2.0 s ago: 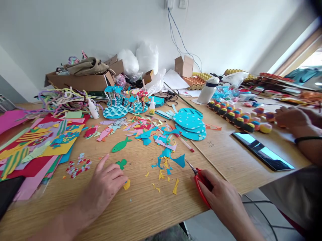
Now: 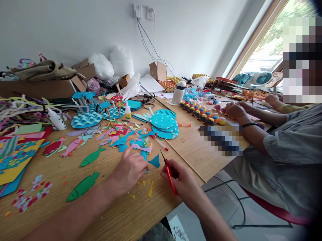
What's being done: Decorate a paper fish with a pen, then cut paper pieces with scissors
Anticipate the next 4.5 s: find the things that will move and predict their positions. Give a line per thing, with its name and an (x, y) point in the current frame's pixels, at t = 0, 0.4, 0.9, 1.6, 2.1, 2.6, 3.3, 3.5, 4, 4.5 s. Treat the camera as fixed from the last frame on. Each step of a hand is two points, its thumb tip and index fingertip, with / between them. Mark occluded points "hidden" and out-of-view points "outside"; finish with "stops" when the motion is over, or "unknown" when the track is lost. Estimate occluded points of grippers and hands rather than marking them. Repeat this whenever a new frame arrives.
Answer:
red-handled scissors: (169, 174) (156, 166) (148, 179) (139, 197) (142, 195) (144, 197) (147, 200) (152, 198) (147, 174) (148, 185)
tiny blue paper piece: (147, 171) (143, 163) (130, 167) (129, 167) (130, 168) (130, 170) (131, 173) (132, 177) (136, 180) (130, 174)
left hand: (145, 167)/(148, 173) (144, 162)/(143, 165) (131, 165)/(129, 168) (131, 169)/(128, 168) (134, 170)/(133, 170) (132, 170)/(130, 170) (132, 171)/(134, 174) (134, 175)/(133, 179) (138, 180)/(139, 187) (132, 175)/(132, 178)
right hand: (163, 173)/(164, 176) (142, 166)/(149, 164) (134, 174)/(140, 177) (130, 187)/(138, 193) (131, 187)/(144, 195) (133, 190)/(146, 197) (133, 195)/(146, 199) (137, 194)/(148, 198) (135, 178)/(141, 175) (134, 179)/(142, 184)

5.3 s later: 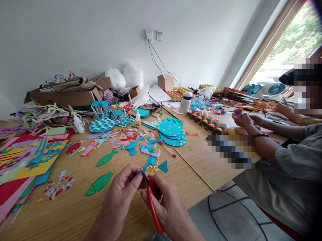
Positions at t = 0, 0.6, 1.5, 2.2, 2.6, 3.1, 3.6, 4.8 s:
red-handled scissors: (151, 197) (152, 198) (154, 201) (154, 201) (153, 203) (153, 201) (154, 201) (158, 177)
tiny blue paper piece: (142, 171) (143, 173) (141, 176) (140, 174) (142, 176) (142, 175) (142, 176) (146, 177)
right hand: (144, 192)/(153, 197) (143, 193)/(154, 200) (144, 196)/(158, 203) (144, 197)/(159, 204) (143, 198)/(151, 200) (143, 199)/(156, 203) (142, 198)/(158, 205) (146, 178)/(151, 176)

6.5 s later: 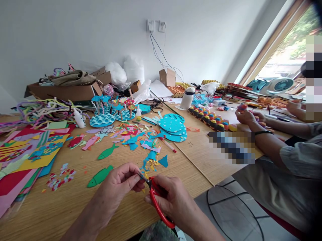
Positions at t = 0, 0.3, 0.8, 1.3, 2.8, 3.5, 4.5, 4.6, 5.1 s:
red-handled scissors: (156, 197) (157, 195) (169, 170) (166, 156) (175, 175) (182, 175) (169, 195) stops
left hand: (145, 174)/(144, 178) (143, 174)/(141, 178) (143, 173)/(144, 178) (147, 168)/(154, 171) (157, 160)/(156, 161) (159, 161)/(156, 162) (151, 164)/(147, 163) (152, 164)/(148, 164) (154, 165)/(149, 165)
right hand: (145, 196)/(160, 199) (146, 195)/(162, 198) (168, 169)/(169, 171) (166, 155)/(167, 156) (166, 171)/(175, 177) (171, 171)/(178, 178) (156, 186)/(165, 196) (155, 187)/(164, 196) (155, 189)/(165, 198)

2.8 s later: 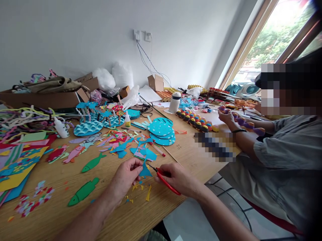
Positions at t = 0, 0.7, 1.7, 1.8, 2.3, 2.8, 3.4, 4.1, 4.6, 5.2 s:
red-handled scissors: (164, 179) (170, 180) (157, 202) (157, 202) (157, 204) (158, 203) (165, 203) (167, 185) (154, 175) (167, 213)
larger blue paper scrap: (145, 170) (146, 166) (139, 167) (139, 168) (141, 168) (143, 168) (153, 175) (152, 178) (142, 182) (151, 178)
left hand: (145, 167)/(144, 168) (147, 168)/(144, 168) (137, 172)/(134, 171) (139, 172)/(135, 172) (140, 173)/(136, 172) (145, 175)/(142, 175) (155, 176)/(152, 178) (154, 178)/(152, 181) (144, 185)/(144, 189) (152, 183)/(149, 185)
right hand: (155, 177)/(164, 182) (159, 176)/(167, 182) (144, 194)/(154, 204) (142, 195)/(152, 204) (142, 197)/(153, 206) (143, 195)/(156, 205) (151, 192)/(161, 205) (157, 182)/(161, 183) (143, 177)/(148, 172) (156, 204)/(167, 215)

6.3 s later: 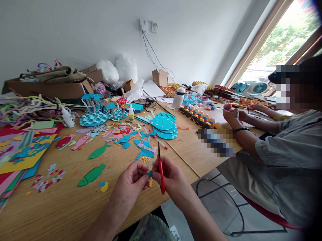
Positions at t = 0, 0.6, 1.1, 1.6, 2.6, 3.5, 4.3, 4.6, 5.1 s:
red-handled scissors: (161, 170) (146, 193) (147, 196) (148, 195) (143, 167) (145, 193) stops
larger blue paper scrap: (150, 173) (131, 167) (134, 171) stops
left hand: (154, 174)/(148, 172) (131, 169)/(132, 172) (137, 173)/(137, 176) (138, 172)/(137, 175) (139, 173)/(136, 175) (136, 172)/(135, 175) (135, 172)/(134, 175) (134, 170)/(133, 170) (137, 171)/(137, 175)
right hand: (150, 173)/(154, 168) (137, 185)/(143, 191) (139, 190)/(147, 194) (140, 190)/(150, 196) (135, 170)/(138, 168) (141, 187)/(145, 190) (140, 191)/(152, 193) (139, 190)/(152, 193) (140, 186)/(148, 190)

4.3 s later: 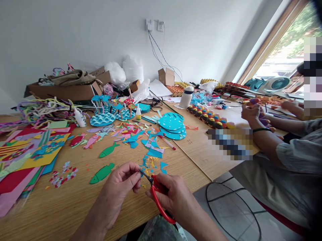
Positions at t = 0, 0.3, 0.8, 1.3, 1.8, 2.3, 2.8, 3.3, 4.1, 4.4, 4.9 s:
red-handled scissors: (157, 194) (157, 193) (156, 193) (158, 193) (154, 169) (150, 167) (149, 165) (149, 190) (151, 188) (153, 189) (158, 184)
larger blue paper scrap: (141, 172) (141, 170) (143, 170) (143, 170) (142, 169) (142, 166) (139, 168) (137, 165) (140, 167) stops
left hand: (144, 173)/(143, 175) (144, 170)/(142, 170) (146, 171)/(147, 176) (145, 171)/(144, 175) (145, 171)/(144, 173) (143, 167)/(142, 170) (143, 168)/(141, 173) (139, 164)/(139, 167) (141, 166)/(141, 169) (140, 165)/(140, 168) (143, 167)/(140, 170)
right hand: (149, 192)/(162, 195) (148, 191)/(161, 195) (149, 187)/(158, 192) (148, 190)/(161, 194) (149, 173)/(152, 172) (143, 169)/(147, 167) (142, 165)/(144, 163) (143, 185)/(150, 187) (143, 185)/(156, 189) (144, 185)/(158, 189) (147, 180)/(158, 184)

